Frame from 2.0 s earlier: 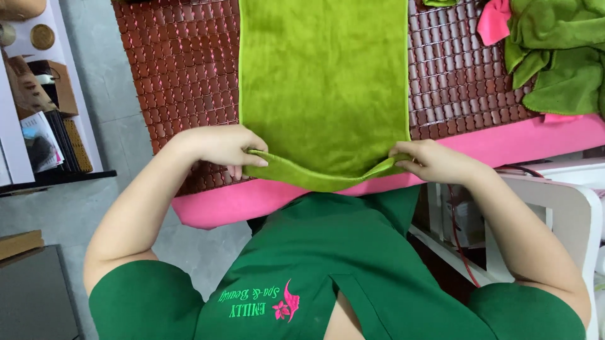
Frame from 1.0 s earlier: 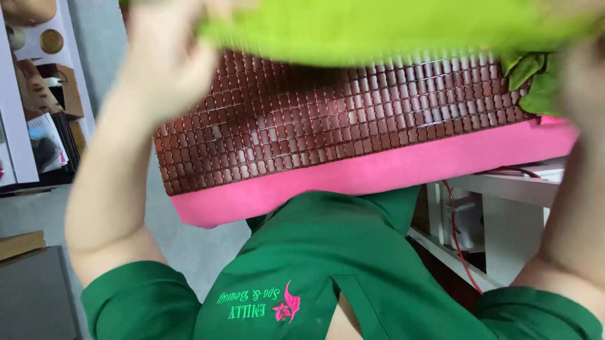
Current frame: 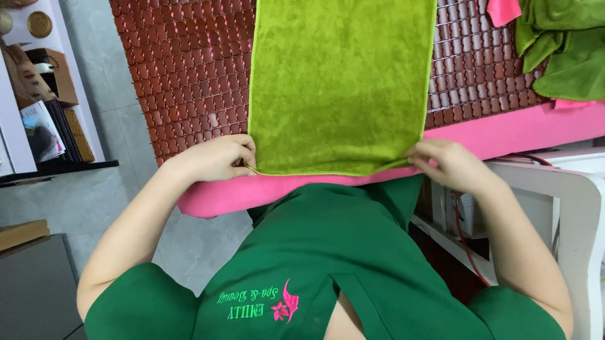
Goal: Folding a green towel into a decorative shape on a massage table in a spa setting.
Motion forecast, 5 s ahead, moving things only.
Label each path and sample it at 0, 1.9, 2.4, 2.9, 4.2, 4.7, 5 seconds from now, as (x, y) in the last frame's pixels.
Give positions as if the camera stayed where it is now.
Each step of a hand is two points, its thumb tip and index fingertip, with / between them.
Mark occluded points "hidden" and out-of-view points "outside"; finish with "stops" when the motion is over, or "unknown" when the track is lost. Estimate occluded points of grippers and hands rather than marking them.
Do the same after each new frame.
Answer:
green towel: (340, 83) (263, 46) (257, 44) (238, 42) (307, 30) stops
left hand: (251, 176)/(252, 174) (251, 175)/(253, 175) (246, 169)/(249, 157) (245, 169)/(241, 155) (311, 121)/(312, 83) (283, 144)/(305, 121) (336, 27)/outside
right hand: (414, 162)/(410, 160) (417, 28)/(426, 25) unknown

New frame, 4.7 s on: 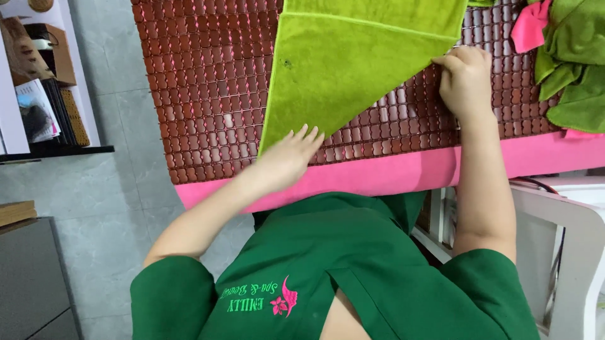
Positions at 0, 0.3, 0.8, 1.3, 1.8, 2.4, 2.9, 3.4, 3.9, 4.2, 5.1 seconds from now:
green towel: (354, 52) (354, 52) (354, 52) (354, 52) (354, 52) (367, 32) (359, 16) (321, 13) (328, 0) (338, 12) (352, 58)
left hand: (300, 151)/(323, 129) (365, 38)/(358, 7) (360, 38)/(348, 2) (335, 66)/(327, 32) (341, 115)/(333, 79) (402, 78)/(416, 69) (404, 71)/(425, 63) (378, 61)/(378, 5) (353, 59)/(332, 13) (356, 78)/(347, 43) (310, 84)/(296, 45)
right hand: (449, 61)/(436, 59) (388, 27)/outside (381, 26)/outside (357, 60)/(362, 29) (365, 69)/(368, 40) outside outside unknown

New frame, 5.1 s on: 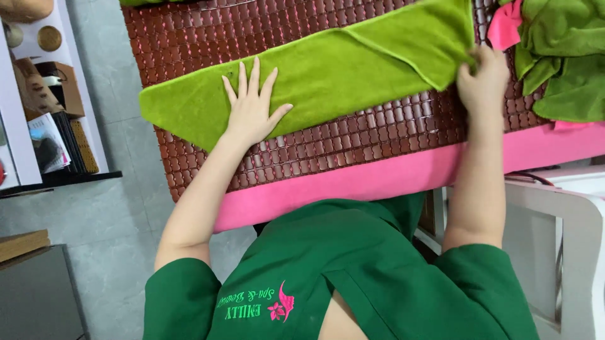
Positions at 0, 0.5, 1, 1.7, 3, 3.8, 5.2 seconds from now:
green towel: (326, 77) (334, 93) (341, 93) (343, 95) (338, 90) stops
left hand: (293, 104)/(277, 68) (292, 93)/(279, 61) (278, 75)/(274, 80) (274, 77)/(271, 79) (336, 112)/(327, 76) (339, 113)/(328, 75) (162, 76)/(136, 55)
right hand: (466, 67)/(466, 54) (468, 125)/(460, 111) (525, 93)/(521, 100) (514, 48)/(511, 58) (395, 81)/(403, 59) (397, 71)/(412, 43) (446, 68)/(470, 41)

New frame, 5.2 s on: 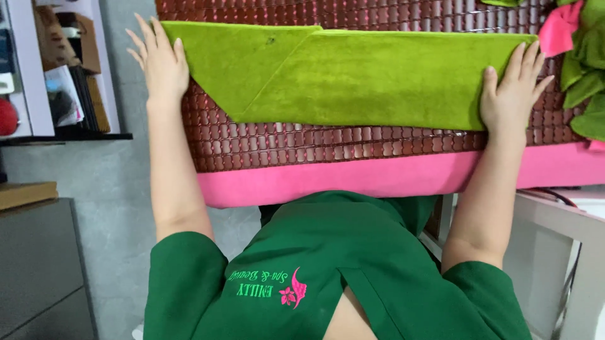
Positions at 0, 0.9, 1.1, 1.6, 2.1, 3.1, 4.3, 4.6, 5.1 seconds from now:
green towel: (364, 77) (364, 77) (364, 77) (364, 77) (364, 77) (371, 78) (385, 67) stops
left hand: (183, 39)/(158, 12) (344, 75)/(342, 39) (340, 72)/(340, 40) (219, 45)/(200, 18) (267, 74)/(260, 42) (242, 96)/(251, 90) (201, 91)/(205, 61) (200, 105)/(188, 77) (350, 66)/(348, 33)
right hand: (487, 68)/(519, 41) (397, 70)/(417, 34) (386, 75)/(395, 44) (482, 68)/(517, 42) (489, 78)/(508, 51) (581, 107)/(581, 103) (557, 92)/(567, 85) (562, 103)/(560, 89) (361, 64)/(367, 33)

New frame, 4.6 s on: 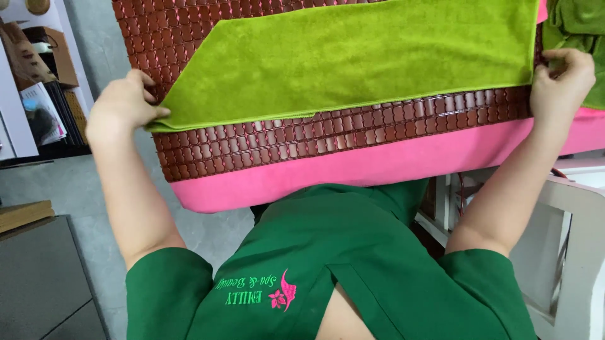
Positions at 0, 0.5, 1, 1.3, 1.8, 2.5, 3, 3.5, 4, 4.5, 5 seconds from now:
green towel: (359, 57) (355, 55) (355, 55) (355, 55) (355, 55) (343, 63) stops
left hand: (172, 109)/(156, 81) (322, 53)/(317, 18) (317, 60)/(313, 22) (306, 64)/(300, 27) (294, 90)/(294, 75) (270, 120)/(268, 119) (266, 79)/(266, 79) (292, 53)/(278, 20) (211, 78)/(189, 51) (146, 133)/(147, 134) (150, 145)/(141, 132)
right hand: (545, 70)/(541, 55) (334, 50)/(337, 16) (483, 9)/outside (461, 13)/outside (498, 14)/outside (436, 87)/(439, 90) (418, 63)/(423, 72) (406, 30)/outside (467, 21)/outside stops

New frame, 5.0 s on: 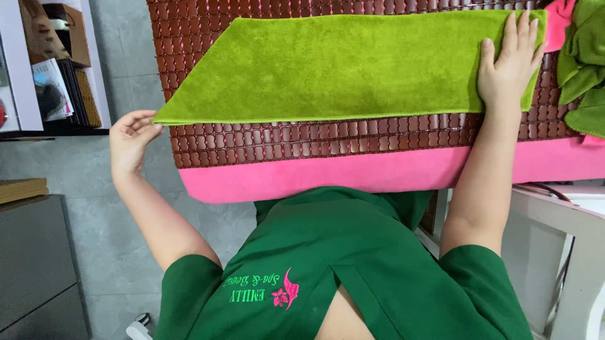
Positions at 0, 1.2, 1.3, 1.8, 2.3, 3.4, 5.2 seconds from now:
green towel: (364, 66) (364, 66) (364, 66) (364, 66) (365, 64) (336, 65) (384, 65)
left hand: (161, 127)/(154, 112) (286, 49)/(279, 14) (322, 57)/(311, 17) (320, 51)/(311, 18) (320, 51)/(311, 17) (316, 51)/(305, 17) unknown
right hand: (486, 37)/(514, 11) (361, 64)/(370, 29) (392, 53)/(405, 20) (542, 46)/(574, 24) (511, 74)/(549, 27) (434, 43)/(425, 31) (406, 167)/(400, 153)

